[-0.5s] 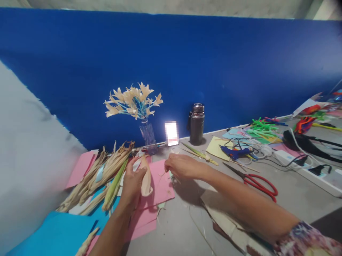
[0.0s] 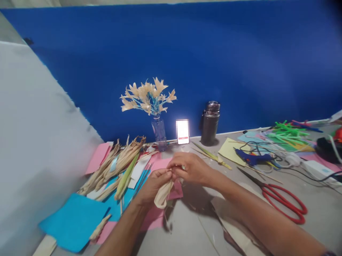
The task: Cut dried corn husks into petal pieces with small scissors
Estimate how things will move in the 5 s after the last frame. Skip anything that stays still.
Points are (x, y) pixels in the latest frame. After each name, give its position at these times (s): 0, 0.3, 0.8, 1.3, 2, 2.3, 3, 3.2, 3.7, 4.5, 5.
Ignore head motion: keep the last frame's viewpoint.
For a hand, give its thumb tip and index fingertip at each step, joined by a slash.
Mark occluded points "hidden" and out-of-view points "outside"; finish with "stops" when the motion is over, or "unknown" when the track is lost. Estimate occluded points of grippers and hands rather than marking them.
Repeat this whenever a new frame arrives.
long dried corn husk: (165, 192) (163, 193) (166, 193) (165, 194) (149, 160) (154, 158) (158, 162) (160, 164) (176, 165) (180, 196) (174, 190)
small black-handled scissors: (199, 170) (199, 170) (199, 170) (199, 170) (199, 170) (199, 170) (199, 170) (199, 170) (196, 152) (192, 161) (189, 165)
left hand: (174, 172)/(174, 179) (174, 171)/(174, 181) (177, 175)/(177, 183) (175, 176)/(174, 185) (155, 167)/(153, 155) (157, 165)/(149, 152) (160, 163)/(159, 168) (162, 164)/(160, 166) (167, 176)/(171, 183) (184, 178)/(186, 181) (176, 170)/(175, 175)
right hand: (175, 168)/(168, 169) (173, 169)/(167, 166) (171, 164)/(176, 167) (172, 160)/(177, 166) (173, 155)/(177, 161) (181, 160)/(183, 165) unknown

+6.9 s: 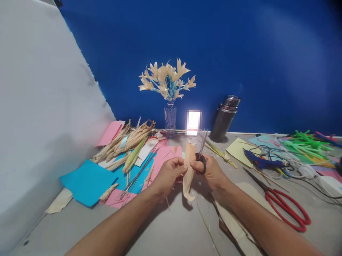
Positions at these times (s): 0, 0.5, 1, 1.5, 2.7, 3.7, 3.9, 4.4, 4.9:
long dried corn husk: (189, 171) (180, 157) (182, 163) (176, 179) (183, 208) stops
small black-handled scissors: (201, 154) (198, 159) (198, 165) (195, 174) (196, 162) (199, 156) (201, 157) (204, 154) (204, 154)
small corn husk petal piece: hidden hidden hidden (176, 153) (189, 169) stops
left hand: (193, 168)/(189, 168) (182, 161)/(179, 162) (178, 168)/(176, 167) (180, 155)/(179, 161) (193, 172)/(187, 174) (193, 169)/(184, 172) (194, 167)/(186, 172) (190, 166)/(185, 169) (191, 169)/(186, 170)
right hand: (191, 163)/(196, 165) (196, 167)/(194, 168) (197, 178)/(205, 177) (197, 185)/(210, 182) (192, 175)/(191, 170) (192, 168)/(193, 164) (191, 168)/(192, 164) (193, 165)/(195, 162) (193, 166)/(195, 163)

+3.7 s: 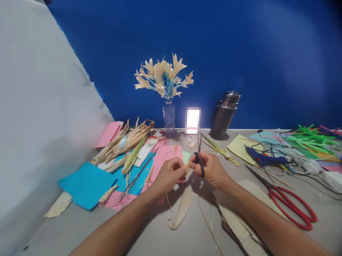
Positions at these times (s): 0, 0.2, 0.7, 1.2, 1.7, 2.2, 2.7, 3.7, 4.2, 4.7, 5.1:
small black-handled scissors: (199, 155) (200, 155) (204, 153) (204, 153) (199, 158) (201, 157) (201, 157) (201, 156) (199, 160) (194, 168) (194, 171)
small corn husk petal piece: (188, 167) (188, 165) (189, 167) (190, 167) (190, 173) (191, 173) (192, 175) (190, 167) (180, 157) (174, 158) (175, 160)
left hand: (193, 168)/(183, 172) (194, 166)/(186, 171) (189, 165)/(184, 168) (190, 169)/(186, 170) (192, 176)/(186, 175) (193, 177)/(187, 176) (193, 179)/(188, 179) (193, 171)/(188, 174) (178, 157)/(174, 158) (172, 159)/(166, 160) (175, 160)/(168, 162)
right hand: (192, 167)/(192, 163) (190, 167)/(192, 163) (192, 165)/(195, 161) (192, 165)/(195, 162) (192, 177)/(192, 169) (191, 175)/(191, 168) (193, 175)/(193, 168) (190, 171)/(192, 170) (195, 168)/(193, 171) (194, 180)/(192, 183) (195, 183)/(198, 190)

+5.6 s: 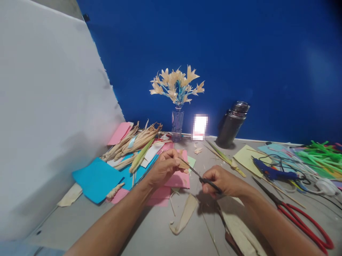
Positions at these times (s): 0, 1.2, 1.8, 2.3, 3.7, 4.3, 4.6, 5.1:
small black-handled scissors: (201, 178) (210, 158) (209, 158) (211, 157) (212, 159) (218, 156) (212, 160) (213, 160)
small corn husk petal piece: (183, 165) (194, 165) (193, 164) (195, 168) (197, 173) stops
left hand: (182, 163)/(176, 163) (190, 169)/(189, 173) (193, 168)/(187, 170) (190, 176)/(189, 178) (195, 172)/(194, 178) (196, 170)/(192, 175) stops
right hand: (202, 192)/(210, 196) (200, 166)/(200, 167) (198, 166)/(199, 164) (200, 164)/(201, 165) (203, 172)/(201, 170) (211, 166)/(207, 166) (199, 172)/(200, 168) (202, 170)/(201, 165)

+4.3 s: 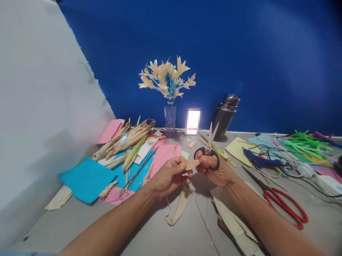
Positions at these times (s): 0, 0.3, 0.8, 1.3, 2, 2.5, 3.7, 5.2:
small black-handled scissors: (209, 149) (204, 153) (204, 153) (205, 152) (203, 152) (202, 151) (184, 169) (185, 168)
small corn husk petal piece: (191, 164) (190, 163) (189, 165) (190, 166) (185, 160) (183, 160) (172, 150) (173, 153)
left hand: (188, 164)/(185, 169) (188, 163)/(185, 169) (188, 165)/(185, 168) (187, 164)/(184, 168) (185, 162)/(181, 164) (183, 162)/(181, 162) (171, 152)/(171, 155) (175, 155)/(173, 159)
right hand: (202, 159)/(199, 160) (191, 165)/(192, 162) (194, 163)/(193, 159) (196, 162)/(196, 159) (190, 162)/(193, 160) (194, 157)/(193, 163) (181, 175)/(182, 186) (182, 173)/(185, 186)

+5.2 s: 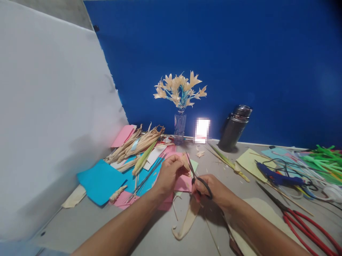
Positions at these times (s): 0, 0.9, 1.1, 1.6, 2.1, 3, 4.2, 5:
small black-handled scissors: (195, 177) (195, 179) (194, 179) (197, 175) (205, 182) (205, 186) (206, 183) (212, 164)
small corn husk petal piece: (184, 161) (183, 161) (183, 160) (183, 159) (185, 165) (183, 167) (185, 166) (199, 173)
left hand: (186, 163)/(184, 167) (189, 165)/(188, 170) (189, 166)/(187, 169) (188, 166)/(185, 168) (188, 167)/(180, 167) (184, 172)/(181, 169) (187, 163)/(181, 166) (200, 174)/(195, 176)
right hand: (192, 183)/(195, 197) (189, 186)/(199, 200) (189, 187)/(199, 199) (192, 182)/(201, 195) (206, 194)/(209, 202) (206, 201)/(215, 207) (206, 196)/(219, 203) (198, 174)/(202, 170)

